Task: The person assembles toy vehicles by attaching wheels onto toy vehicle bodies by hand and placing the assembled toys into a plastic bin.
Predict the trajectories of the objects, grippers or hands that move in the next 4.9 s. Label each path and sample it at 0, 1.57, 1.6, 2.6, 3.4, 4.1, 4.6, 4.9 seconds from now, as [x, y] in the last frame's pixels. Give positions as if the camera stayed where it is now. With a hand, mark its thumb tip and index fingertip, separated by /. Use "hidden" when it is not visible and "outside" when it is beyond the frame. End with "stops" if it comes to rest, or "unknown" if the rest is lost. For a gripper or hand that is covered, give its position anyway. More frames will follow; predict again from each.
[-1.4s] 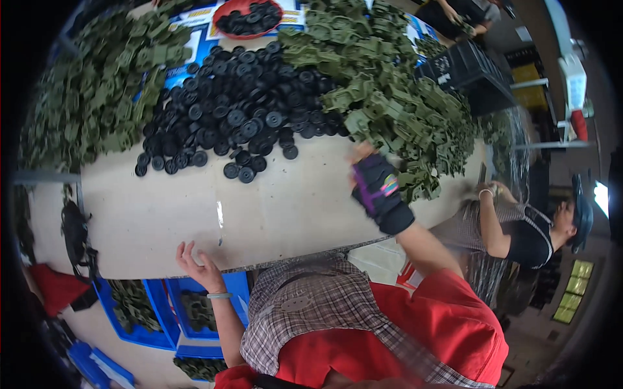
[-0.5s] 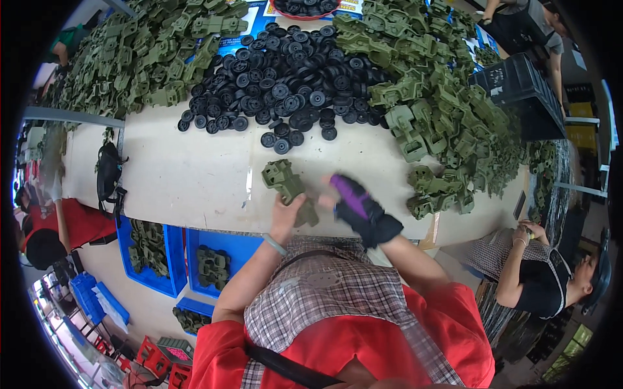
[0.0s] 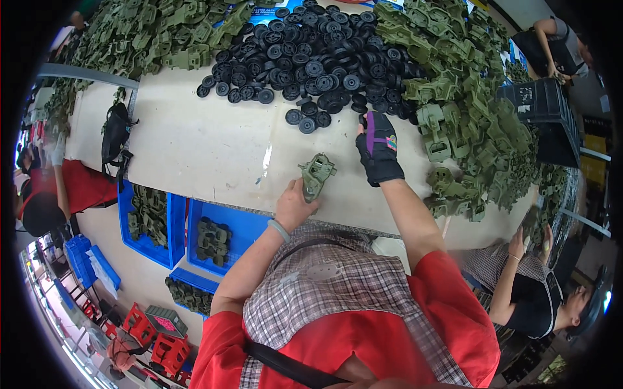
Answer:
green toy vehicle body: [315, 177] [329, 186] [329, 186] [313, 182] [323, 190] stops
black toy wheel: [363, 120] hidden hidden [292, 167] hidden hidden hidden hidden
black toy wheel: [358, 107] [358, 107] [358, 107] [358, 107] [367, 157] hidden hidden hidden
left hand: [318, 202]/[302, 181] [336, 201]/[322, 184] [336, 201]/[322, 184] [330, 179]/[318, 179] [310, 203]/[308, 178] [312, 203]/[309, 179] [314, 202]/[312, 177] [317, 203]/[314, 180]
right hand: [360, 126]/[365, 117] [326, 167]/[322, 158] [325, 167]/[322, 157] [352, 124]/[362, 112] [366, 167]/[367, 155] [346, 194]/[336, 180] [331, 168]/[325, 154] [325, 182]/[318, 172]

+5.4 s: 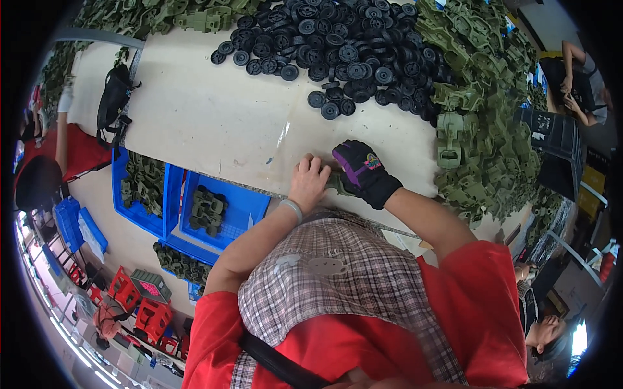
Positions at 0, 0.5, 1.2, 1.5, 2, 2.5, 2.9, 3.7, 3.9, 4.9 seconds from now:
green toy vehicle body: [334, 180] [334, 175] [336, 170] [338, 169] [334, 167] [344, 178] [337, 174] [333, 174] [335, 181] [336, 171]
black toy wheel: hidden hidden [361, 164] [350, 162] hidden hidden hidden hidden hidden [324, 157]
black toy wheel: [348, 107] [348, 107] [348, 107] [348, 107] [348, 107] [348, 107] [348, 107] [348, 107] [348, 107] [356, 118]
left hand: [325, 189]/[326, 168] [323, 190]/[322, 165] [329, 170]/[322, 161] [344, 190]/[324, 163] [343, 188]/[330, 170] [354, 192]/[339, 165] [349, 190]/[328, 170] [344, 187]/[325, 167] [346, 189]/[327, 165] [335, 204]/[329, 190]
right hand: [339, 170]/[338, 157] [336, 117]/[330, 104] [364, 178]/[365, 157] [355, 176]/[354, 153] [340, 145]/[335, 134] [330, 164]/[324, 155] [334, 138]/[337, 131] [337, 128]/[342, 123] [325, 159]/[321, 151] [361, 123]/[364, 110]

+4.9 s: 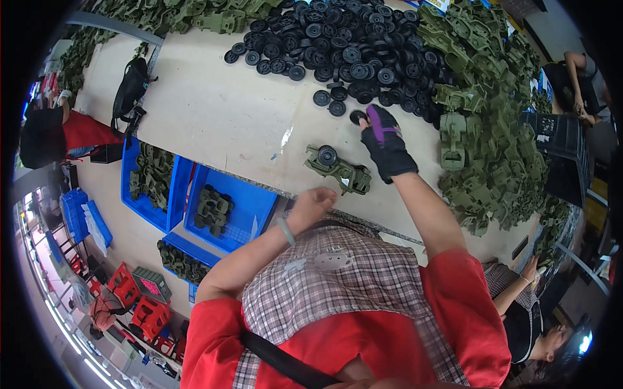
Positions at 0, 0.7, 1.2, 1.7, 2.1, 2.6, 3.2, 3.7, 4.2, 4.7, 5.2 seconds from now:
green toy vehicle body: [339, 170] [346, 177] [347, 175] [353, 180] [358, 181] [325, 169] [246, 214] [226, 183] hidden hidden hidden
green toy vehicle body: [453, 141] [453, 141] [453, 141] [453, 141] [453, 141] [453, 141] [453, 141] [453, 141] [453, 141] [455, 134] [409, 159]
black toy wheel: [327, 156] [328, 159] [329, 157] [318, 159] [310, 160] [298, 162] hidden hidden hidden hidden hidden
black toy wheel: [358, 118] [373, 173] [369, 176] [360, 167] [352, 159] [343, 150] hidden hidden hidden hidden hidden
left hand: [336, 202]/[331, 189] [333, 183]/[339, 158] [334, 182]/[339, 157] [336, 180]/[345, 159] [341, 179]/[348, 163] [321, 183]/[312, 158] [247, 212]/[247, 217] [226, 188]/[219, 201] [230, 188]/[219, 181] [318, 169]/[324, 157] [357, 190]/[360, 174]
right hand: [363, 122]/[367, 111] [377, 185]/[374, 165] [376, 187]/[371, 166] [365, 163]/[356, 150] [368, 164]/[374, 155] [375, 134]/[373, 126] [366, 155]/[365, 150] [368, 156]/[368, 151] [363, 165]/[362, 159] [444, 149]/[468, 134] [406, 164]/[421, 158]

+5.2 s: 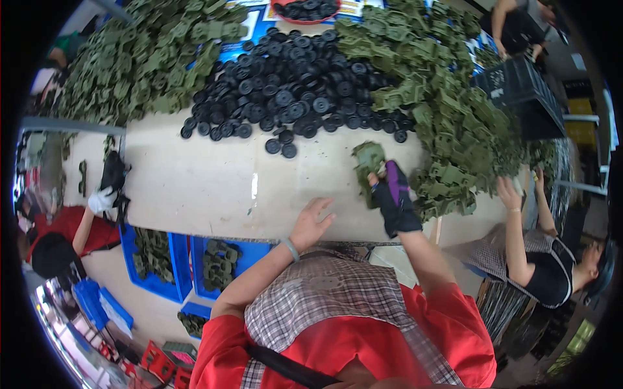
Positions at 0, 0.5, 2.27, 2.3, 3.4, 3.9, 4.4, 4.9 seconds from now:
green toy vehicle body: [370, 171] [266, 197] [312, 203] [313, 203] [313, 207] stops
black toy wheel: [289, 151] [286, 151] [331, 194] [332, 193] [331, 200] hidden hidden hidden
left hand: [332, 217]/[330, 202] [276, 205]/[261, 199] [319, 209]/[299, 185] [319, 209]/[299, 184] [305, 212]/[310, 192] [302, 210]/[304, 196] stops
right hand: [370, 177]/[383, 165] [286, 163]/[291, 145] [333, 192]/[330, 186] [333, 191]/[330, 185] [330, 200]/[331, 195] [322, 186]/[315, 177] [320, 195]/[314, 188] [317, 182]/[317, 168]

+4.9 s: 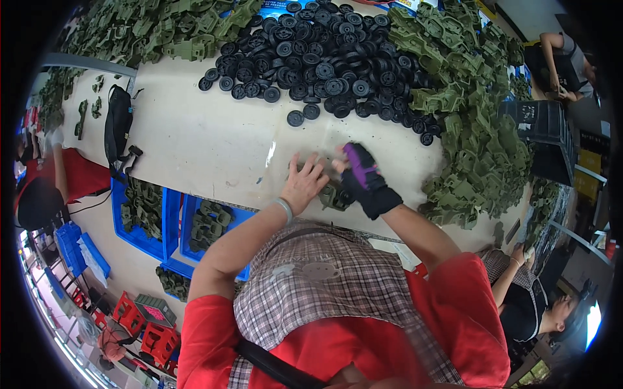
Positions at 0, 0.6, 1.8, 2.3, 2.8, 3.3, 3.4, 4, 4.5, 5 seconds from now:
green toy vehicle body: [329, 191] [313, 179] [327, 182] [324, 189] [326, 195] [322, 188] [318, 194] [316, 174] [320, 174] [325, 183]
black toy wheel: hidden [340, 192] [328, 214] [328, 215] [331, 219] [311, 214] [292, 209] hidden hidden hidden
black toy wheel: hidden [361, 127] [339, 175] [334, 171] [330, 168] [325, 165] [320, 168] hidden hidden hidden
black toy wheel: [295, 119] [295, 119] [295, 119] [295, 119] [295, 119] [295, 119] [295, 119] [295, 119] [317, 146] [341, 176]
left hand: [313, 185]/[320, 176] [312, 193]/[303, 187] [335, 192]/[318, 184] [334, 195]/[317, 182] [335, 200]/[320, 187] [318, 186]/[323, 187] [307, 179]/[324, 186] [309, 197]/[307, 166] [313, 193]/[308, 166] [313, 199]/[316, 176]
right hand: [337, 165]/[339, 150] [362, 138]/[362, 121] [342, 184]/[341, 163] [324, 160]/[316, 146] [319, 165]/[315, 153] [341, 142]/[335, 139] [341, 155]/[330, 152] [341, 154]/[349, 145] [299, 121]/[296, 115] [343, 171]/[339, 165]

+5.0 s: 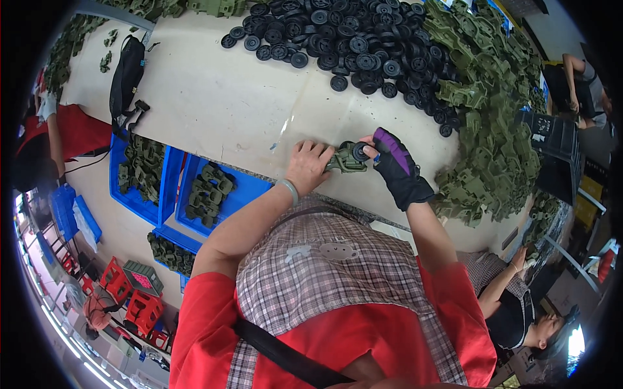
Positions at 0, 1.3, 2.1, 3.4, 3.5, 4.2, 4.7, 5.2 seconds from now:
green toy vehicle body: [341, 159] [339, 169] [333, 160] [337, 161] [337, 161] [335, 168] [337, 166] [294, 168]
black toy wheel: [361, 152] hidden hidden [342, 191] [342, 191] [343, 191] [341, 193] hidden
black toy wheel: hidden hidden hidden [351, 148] [350, 148] hidden hidden [291, 151]
left hand: [326, 174]/[333, 150] [325, 176]/[335, 155] [313, 154]/[334, 134] [345, 183]/[321, 138] [346, 183]/[321, 137] [345, 185]/[322, 140] [346, 186]/[322, 142] [298, 192]/[273, 151]
right hand: [365, 146]/[360, 141] [340, 153]/[340, 141] [349, 146]/[350, 139] [354, 158]/[349, 137] [354, 159]/[349, 138] [329, 140]/[323, 128] [328, 128]/[332, 120] [361, 124]/[361, 120]

